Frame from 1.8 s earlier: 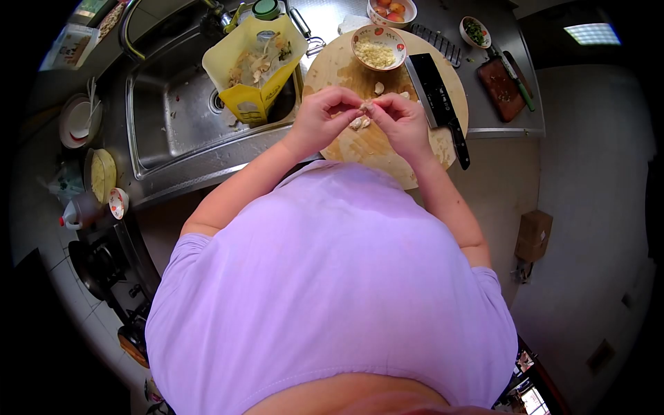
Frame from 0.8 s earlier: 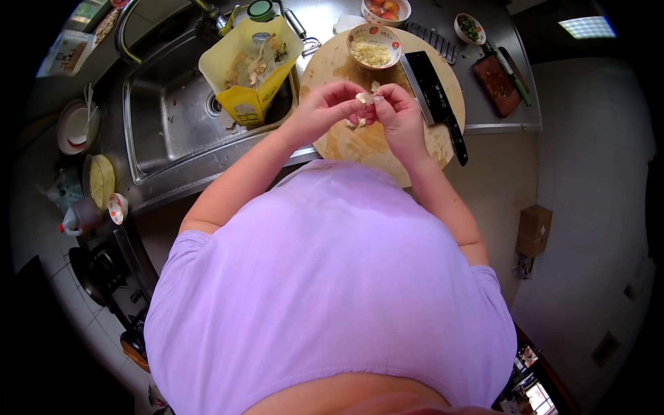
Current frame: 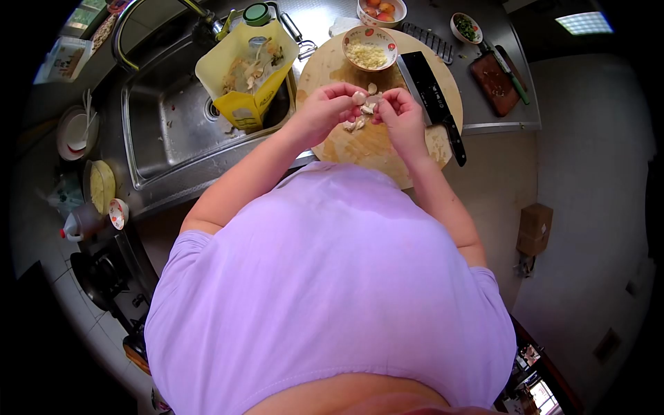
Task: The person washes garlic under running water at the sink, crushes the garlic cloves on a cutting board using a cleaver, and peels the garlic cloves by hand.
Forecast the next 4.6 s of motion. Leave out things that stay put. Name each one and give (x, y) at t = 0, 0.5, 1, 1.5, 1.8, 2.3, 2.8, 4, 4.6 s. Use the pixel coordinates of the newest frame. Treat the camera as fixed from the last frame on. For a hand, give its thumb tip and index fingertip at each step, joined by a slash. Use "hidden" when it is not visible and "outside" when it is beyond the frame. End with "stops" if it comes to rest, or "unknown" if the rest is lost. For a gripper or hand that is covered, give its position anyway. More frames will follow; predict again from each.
garlic clove: (359, 99) (370, 108) (366, 109) (328, 87) (325, 88) (319, 91) stops
left hand: (359, 98)/(364, 97) (365, 111)/(366, 108) (361, 111)/(369, 103) (337, 91)/(342, 85) (358, 105)/(360, 96) (367, 98)/(370, 97) (372, 107)/(370, 99) (356, 104)/(361, 95) (364, 99)/(366, 99)
right hand: (384, 98)/(382, 99) (377, 111)/(375, 108) (372, 110)/(371, 115) (394, 108)/(394, 107) (377, 107)/(379, 103) (378, 103)/(374, 101) (381, 101)/(379, 100) (392, 102)/(392, 106) (382, 104)/(377, 98)

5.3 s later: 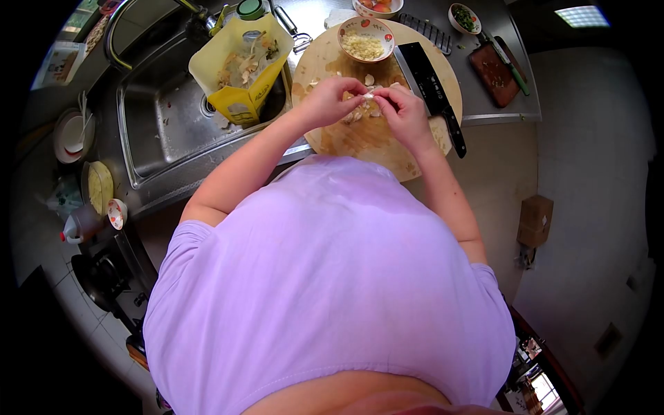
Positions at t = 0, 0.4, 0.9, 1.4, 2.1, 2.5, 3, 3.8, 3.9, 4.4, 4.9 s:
garlic clove: (368, 96) (367, 110) (369, 99) (368, 100) (369, 104) (371, 95) (354, 82) hidden hidden hidden (331, 86)
left hand: (364, 101)/(363, 95) (360, 111)/(364, 105) (365, 107)/(367, 100) (362, 99)/(366, 95) (366, 108)/(371, 102) (363, 101)/(366, 95) (353, 88)/(357, 85) (344, 99)/(351, 87) (348, 99)/(354, 89) (346, 97)/(351, 89) (355, 105)/(356, 103)
right hand: (378, 100)/(376, 95) (375, 110)/(373, 104) (374, 102)/(370, 102) (374, 102)/(369, 102) (375, 107)/(367, 109) (374, 103)/(364, 106) (381, 102)/(372, 108) (391, 106)/(389, 106) (387, 112)/(386, 107) (367, 114)/(364, 94) (360, 108)/(365, 104)

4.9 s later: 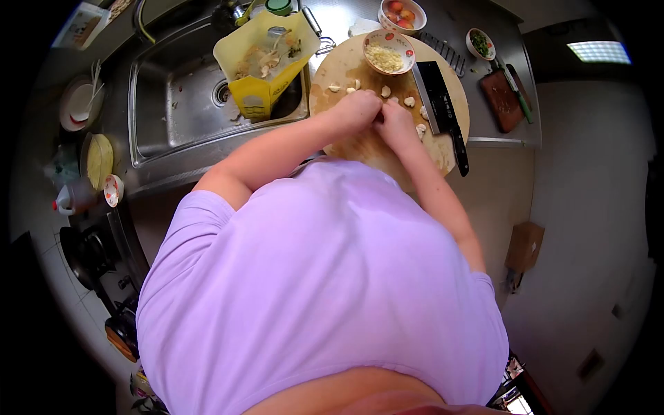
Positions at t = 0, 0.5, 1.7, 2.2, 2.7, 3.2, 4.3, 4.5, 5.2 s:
garlic clove: hidden hidden (392, 105) (387, 104) (378, 110) (361, 98) hidden hidden hidden
left hand: (369, 113)/(370, 111) (277, 19)/(287, 9) (332, 72)/(340, 62) (386, 111)/(382, 106) (376, 112)/(375, 104) (365, 106)/(368, 100) (374, 94)/(380, 92) (375, 98)/(383, 91) (376, 106)/(378, 98)
right hand: (375, 117)/(379, 114) (292, 28)/(291, 23) (396, 103)/(398, 101) (392, 107)/(392, 104) (381, 112)/(381, 111) (397, 100)/(397, 101) (387, 98)/(383, 100) (386, 99)/(388, 99) (378, 101)/(379, 97)

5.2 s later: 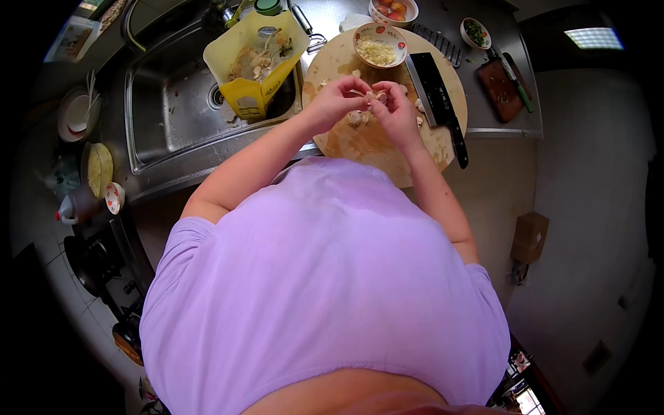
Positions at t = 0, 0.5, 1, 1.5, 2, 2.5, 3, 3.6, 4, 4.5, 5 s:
garlic clove: (354, 117) (354, 117) (354, 117) (354, 117) (357, 113) (362, 108) (363, 109) (360, 110) (360, 105) (367, 108) (369, 101)
left hand: (368, 100)/(370, 93) (365, 99)/(365, 93) (342, 69)/(348, 61) (308, 101)/(317, 91) (353, 121)/(354, 109) (358, 106)/(362, 101) (357, 106)/(363, 101) (357, 105)/(363, 105) (357, 101)/(359, 100) (360, 104)/(362, 106) (363, 99)/(366, 96)
right hand: (370, 96)/(371, 91) (378, 93)/(375, 95) (393, 61)/(392, 58) (252, 36)/(248, 25) (360, 88)/(356, 82) (367, 115)/(366, 112) (365, 111)/(367, 113) (370, 110)/(367, 114) (363, 110)/(363, 110) (365, 110)/(368, 115) (375, 102)/(369, 110)

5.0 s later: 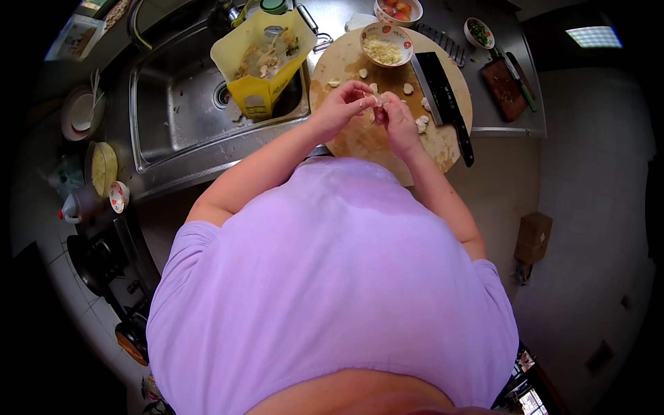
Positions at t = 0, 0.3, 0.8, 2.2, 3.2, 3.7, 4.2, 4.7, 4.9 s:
left hand: (371, 97)/(374, 94) (366, 104)/(376, 95) (367, 112)/(378, 102) (366, 99)/(371, 99) (362, 100)/(367, 94) (361, 97)/(366, 83) (369, 108)/(376, 100) stops
right hand: (383, 100)/(377, 108) (386, 104)/(379, 112) (382, 110)/(375, 112) (377, 102)/(378, 100) (376, 98)/(375, 98) (384, 92)/(381, 91) (395, 94)/(391, 90) (382, 106)/(383, 104) (381, 106)/(383, 104)

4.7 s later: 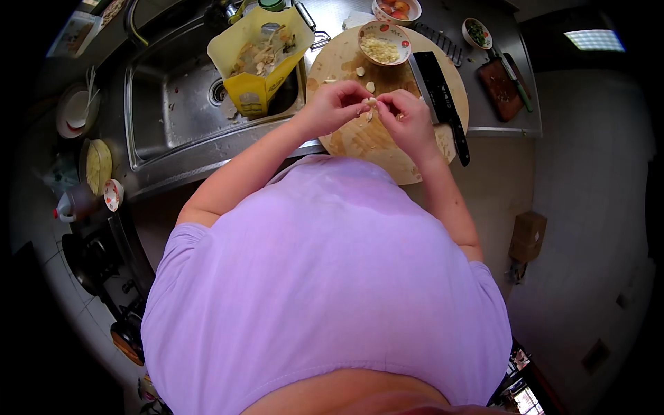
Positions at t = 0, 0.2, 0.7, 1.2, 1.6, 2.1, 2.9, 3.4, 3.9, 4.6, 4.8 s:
garlic clove: (371, 102) (371, 104) (346, 85) stops
left hand: (367, 107)/(370, 99) (367, 108)/(374, 101) (351, 91)/(355, 78) (363, 100)/(366, 92) (376, 102)/(378, 98) (303, 30)/(301, 25) (360, 112)/(365, 105) (336, 105)/(337, 101) (290, 94)/(296, 87) (337, 102)/(340, 97) (370, 124)/(376, 118)
right hand: (379, 104)/(380, 103) (378, 104)/(380, 103) (409, 88)/(406, 88) (396, 104)/(397, 99) (382, 104)/(381, 102) (410, 108)/(410, 104) (380, 114)/(379, 107) (369, 112)/(369, 109) (298, 38)/(296, 31) (401, 90)/(402, 85) (440, 118)/(441, 112)

